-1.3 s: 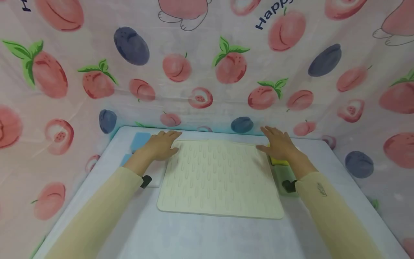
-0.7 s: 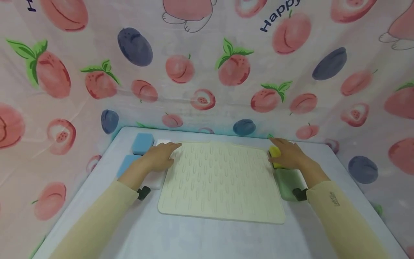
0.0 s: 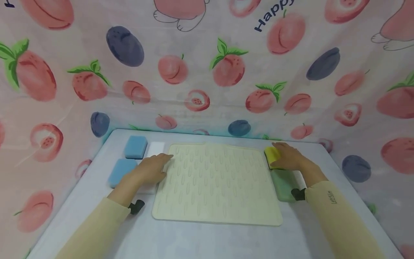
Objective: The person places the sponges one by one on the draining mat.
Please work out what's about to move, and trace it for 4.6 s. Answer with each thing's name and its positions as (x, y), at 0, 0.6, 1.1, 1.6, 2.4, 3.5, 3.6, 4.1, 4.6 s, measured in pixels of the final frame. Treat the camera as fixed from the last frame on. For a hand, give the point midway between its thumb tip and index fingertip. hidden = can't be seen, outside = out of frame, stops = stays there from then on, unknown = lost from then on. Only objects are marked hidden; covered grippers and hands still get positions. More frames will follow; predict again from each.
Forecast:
yellow sponge: (274, 158) (273, 156) (272, 156) (271, 156) (269, 154) (258, 155) (257, 155) (253, 156) (252, 157)
right hand: (272, 153) (271, 156) (269, 156) (269, 155) (266, 153) (254, 155) (253, 155) (249, 156) (248, 156)

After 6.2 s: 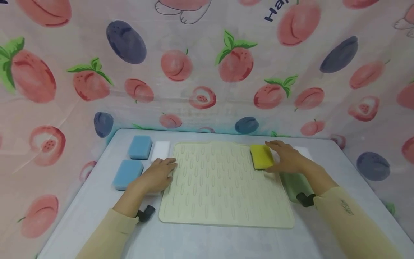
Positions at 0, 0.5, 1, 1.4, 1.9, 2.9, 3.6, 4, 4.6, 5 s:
green sponge: (296, 186) (296, 186) (296, 186) (296, 186) (291, 184) (292, 184) (291, 182) (287, 182) (279, 183) (275, 184)
right hand: (265, 156) (272, 162) (279, 171) (284, 179) (286, 183) (285, 184) (283, 182) (278, 182) (271, 182) (267, 182)

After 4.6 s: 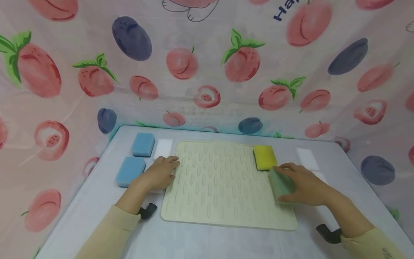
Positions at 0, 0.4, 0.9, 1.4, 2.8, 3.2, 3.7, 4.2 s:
green sponge: (283, 185) (279, 186) (275, 187) stops
right hand: (275, 184) (271, 184) (266, 185) (265, 186) (270, 184) (279, 181) (290, 179) (300, 179)

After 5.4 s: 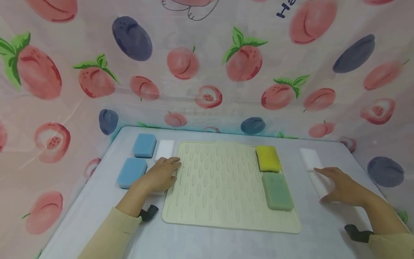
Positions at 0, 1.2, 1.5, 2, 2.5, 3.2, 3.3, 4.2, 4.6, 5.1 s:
white sponge: (322, 186) (320, 189) (319, 189) (318, 190) (316, 187) (313, 183) (312, 183) (303, 181) (296, 180) (287, 181)
right hand: (318, 184) (317, 187) (317, 187) (317, 187) (314, 185) (307, 183) (307, 183) (292, 180) (285, 179) (277, 178)

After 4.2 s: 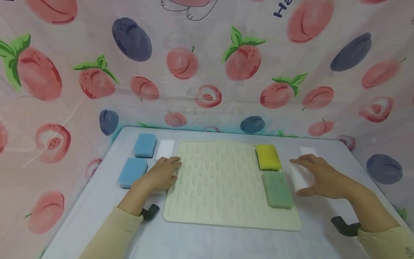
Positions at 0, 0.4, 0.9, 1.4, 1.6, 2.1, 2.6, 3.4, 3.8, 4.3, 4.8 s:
white sponge: (301, 177) (294, 176) (285, 176) (275, 176) (271, 176) (264, 176) (257, 178) (251, 185) stops
right hand: (292, 178) (285, 177) (276, 176) (267, 177) (263, 177) (258, 176) (250, 178) (244, 183) stops

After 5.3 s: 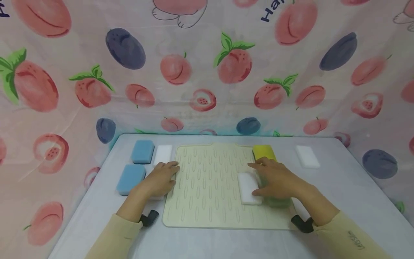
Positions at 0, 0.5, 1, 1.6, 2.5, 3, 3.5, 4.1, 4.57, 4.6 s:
right hand: (251, 178) (263, 169) (274, 162) (287, 157) (300, 156) stops

